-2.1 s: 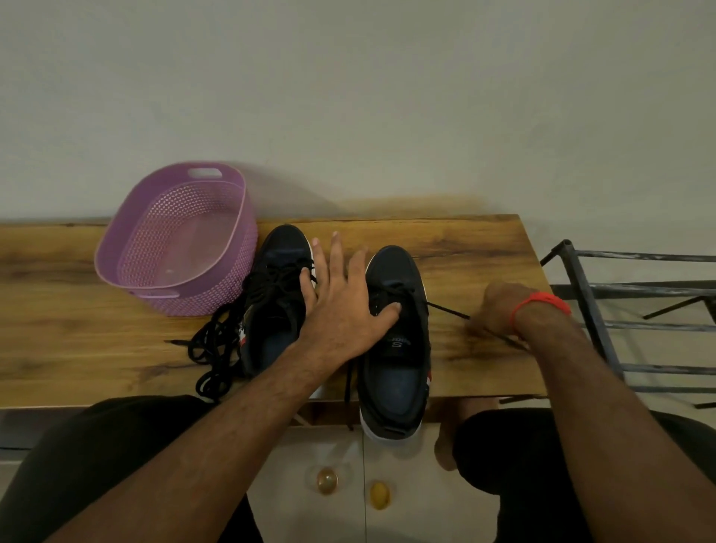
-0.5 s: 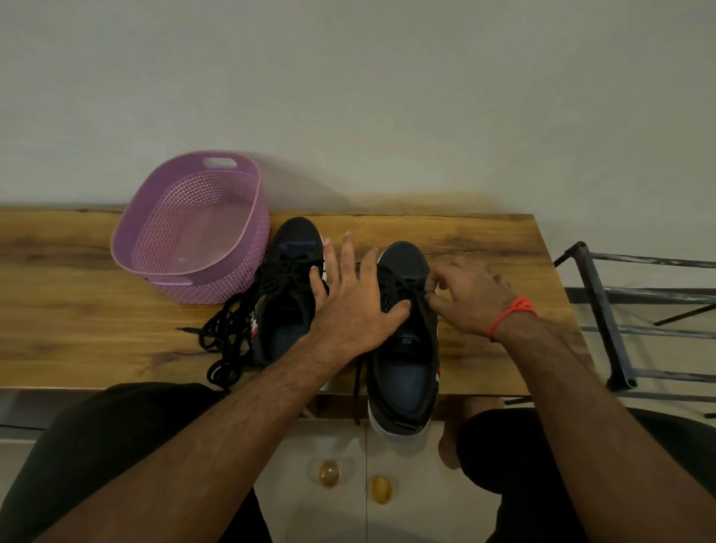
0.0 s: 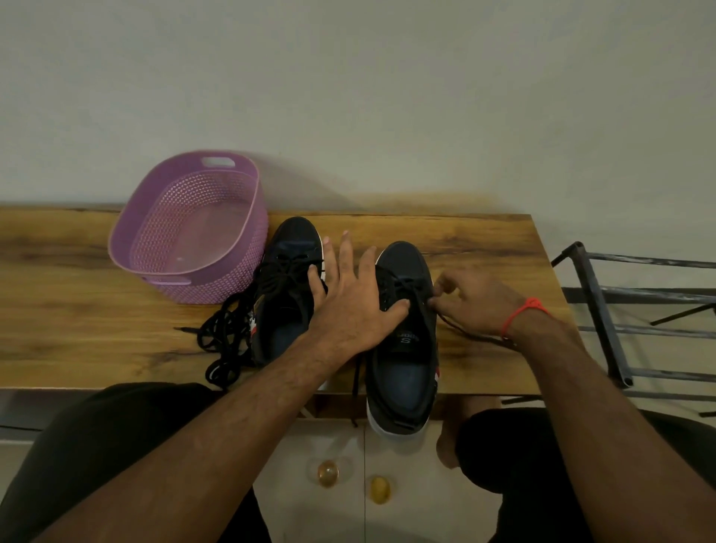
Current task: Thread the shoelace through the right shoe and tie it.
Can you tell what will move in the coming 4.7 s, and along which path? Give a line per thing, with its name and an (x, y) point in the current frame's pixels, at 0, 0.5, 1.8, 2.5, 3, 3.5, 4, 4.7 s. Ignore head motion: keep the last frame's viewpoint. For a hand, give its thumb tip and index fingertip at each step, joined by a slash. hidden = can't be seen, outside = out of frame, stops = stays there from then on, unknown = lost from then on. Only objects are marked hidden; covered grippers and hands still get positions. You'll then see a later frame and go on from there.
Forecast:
black shoelace: (432, 305) (431, 297) (404, 292) (410, 287) (446, 205) outside hidden hidden
black sneaker with white sole: (402, 338) (402, 339) (424, 357) (424, 357) (424, 357) (424, 357) (424, 357) (470, 285)
left hand: (408, 301)/(371, 244) (408, 302)/(371, 246) (368, 286)/(358, 290) (387, 264)/(400, 277) (426, 25)/(460, 81) unknown
right hand: (427, 300)/(433, 301) (432, 299)/(435, 296) (432, 302)/(440, 306) (419, 265)/(413, 284) (528, 18)/(477, 96) unknown

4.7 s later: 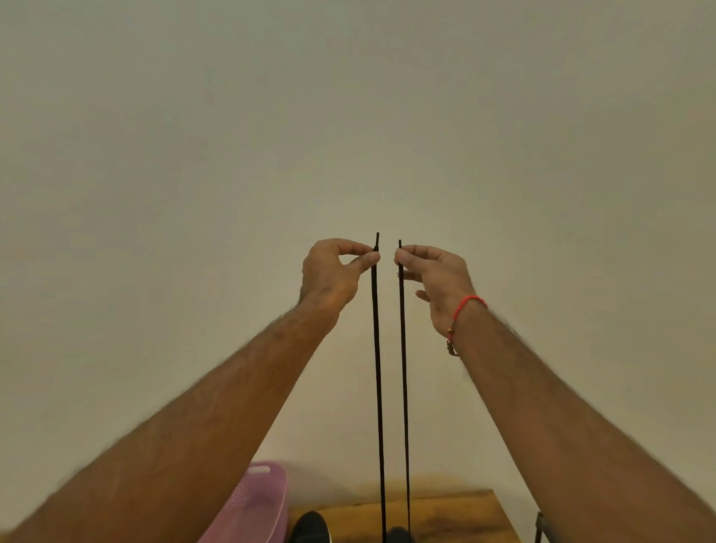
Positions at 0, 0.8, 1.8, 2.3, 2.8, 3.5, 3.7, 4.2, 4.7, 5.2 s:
black shoelace: (393, 386) (403, 392) outside outside outside outside outside outside outside outside
black sneaker with white sole: (399, 537) outside outside outside outside outside outside outside outside outside
left hand: (378, 249)/(372, 248) (379, 254)/(373, 254) outside outside outside (293, 490)/(297, 490) (358, 538)/(359, 534) (304, 485)/(318, 495) (343, 518)/(344, 539) outside
right hand: (394, 254)/(397, 253) (394, 254)/(396, 254) (427, 542)/outside outside outside outside outside outside outside outside

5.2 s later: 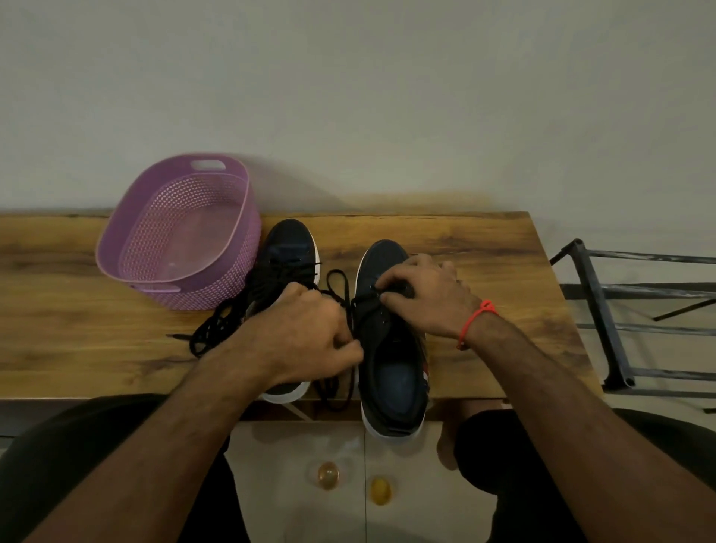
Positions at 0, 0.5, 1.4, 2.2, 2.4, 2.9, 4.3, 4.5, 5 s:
black shoelace: (347, 308) (369, 296) (379, 273) (367, 285) (389, 287) (392, 286) (390, 289) (405, 294) (411, 302)
left hand: (366, 338)/(336, 359) (358, 299)/(359, 293) (350, 242)/(358, 239) (361, 255)/(371, 245) (353, 247)/(363, 237) (357, 263)/(364, 226) (384, 268)/(387, 258) (397, 289)/(399, 285) (404, 294)/(396, 290)
right hand: (377, 294)/(369, 291) (398, 278)/(380, 281) (427, 227)/(410, 225) (381, 255)/(375, 223) (412, 225)/(406, 236) (393, 240)/(389, 253) (396, 297)/(407, 302) (411, 295)/(411, 307) (419, 298)/(410, 307)

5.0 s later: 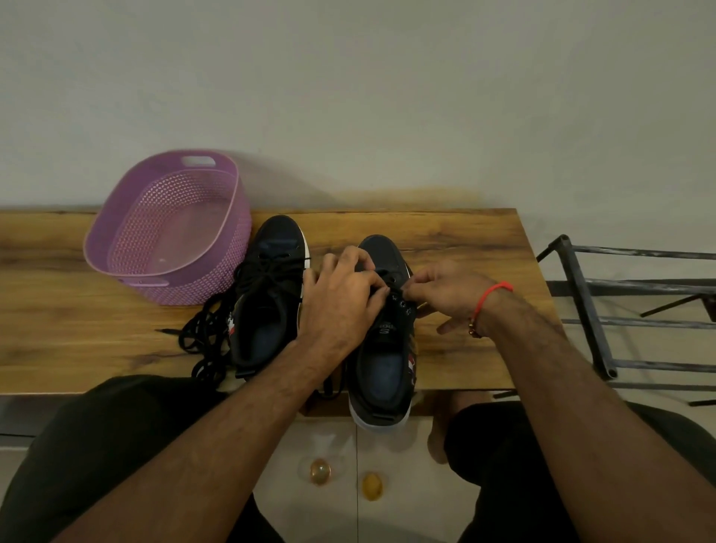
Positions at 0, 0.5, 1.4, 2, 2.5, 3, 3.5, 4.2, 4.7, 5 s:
black shoelace: (397, 296) (395, 290) (399, 291) (399, 297) (390, 284) (391, 277) (392, 289) (398, 291) (411, 299) (397, 293)
left hand: (390, 287)/(383, 284) (390, 289)/(386, 287) (380, 305)/(346, 246) (377, 303)/(349, 250) (386, 265)/(368, 245) (373, 277)/(370, 226) (358, 301)/(359, 270) (359, 304)/(359, 299) (355, 294)/(352, 293) (362, 293)/(362, 291)
right hand: (405, 291)/(396, 300) (401, 283)/(398, 295) (429, 296)/(434, 297) (435, 319)/(441, 322) (397, 260)/(402, 255) (417, 274)/(400, 239) (422, 305)/(419, 294) (422, 307)/(420, 297) (441, 319)/(446, 316) (397, 298)/(402, 300)

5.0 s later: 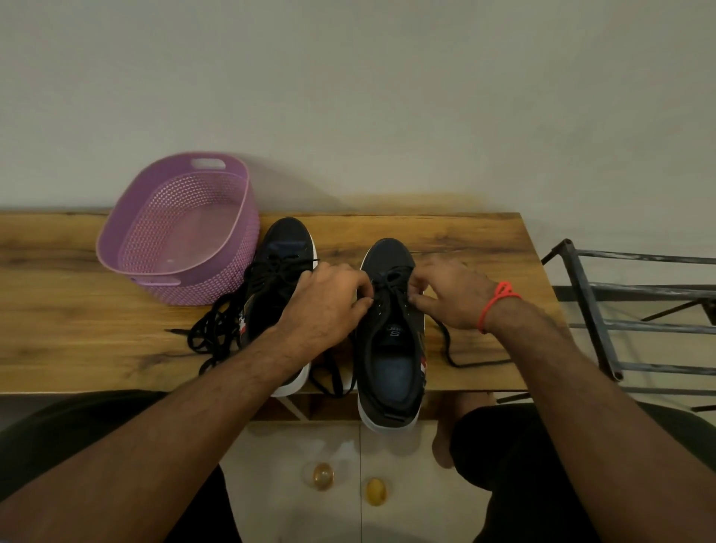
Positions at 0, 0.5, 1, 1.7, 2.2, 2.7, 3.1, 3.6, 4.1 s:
black shoelace: (407, 293) (413, 299) (414, 304) (405, 297) (395, 294) (392, 293) (391, 292) (421, 233) (491, 22)
black sneaker with white sole: (390, 334) (388, 335) (387, 336) (387, 337) (390, 337) (414, 355) stops
left hand: (372, 293)/(372, 291) (374, 292)/(371, 291) (374, 293)/(372, 291) (377, 292)/(372, 291) (374, 288)/(367, 297) (367, 294)/(363, 300) (376, 274)/(384, 275) (404, 136)/(433, 177) unknown
right hand: (406, 299)/(413, 301) (417, 305)/(417, 296) (430, 318)/(429, 307) (410, 304)/(412, 300) (414, 305)/(412, 304) (415, 299)/(415, 303) (399, 285)/(394, 295) (461, 127)/(430, 163) unknown

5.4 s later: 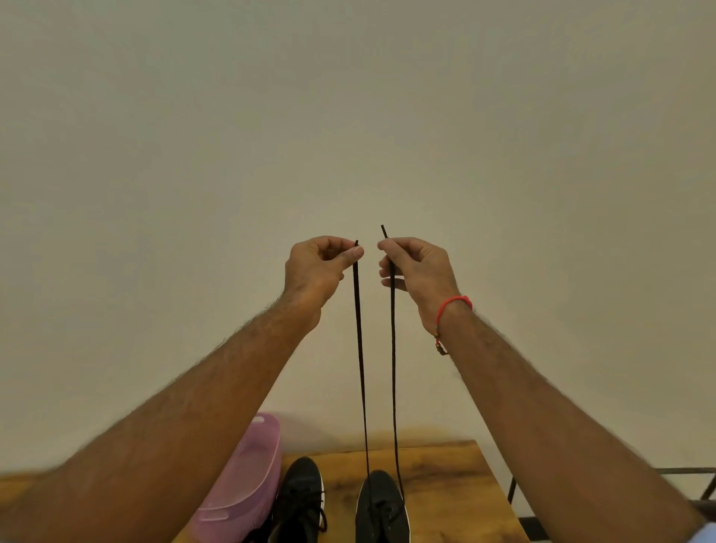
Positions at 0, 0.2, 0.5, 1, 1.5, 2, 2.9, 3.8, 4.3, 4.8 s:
black shoelace: (378, 364) (378, 368) (380, 350) (375, 354) (380, 508) (378, 509) (358, 509) (381, 460) (374, 381) (372, 363)
black sneaker with white sole: (383, 519) (383, 519) (383, 519) (383, 519) (383, 519) (378, 542) (377, 539) (372, 531) stops
left hand: (360, 245)/(353, 243) (358, 242)/(353, 240) (364, 233)/(360, 232) (346, 241)/(345, 241) (335, 398)/(338, 389) (367, 519)/(365, 518) (351, 499)/(355, 503) (351, 360)/(356, 355) (347, 251)/(346, 248) (358, 216)/(355, 215)
right hand: (385, 245)/(381, 249) (382, 252)/(378, 254) (383, 217)/(381, 217) (385, 222)/(382, 224) (404, 388)/(400, 391) (387, 496)/(384, 476) (363, 524)/(364, 500) (394, 382)/(387, 364) (384, 275)/(381, 265) (375, 227)/(373, 227)

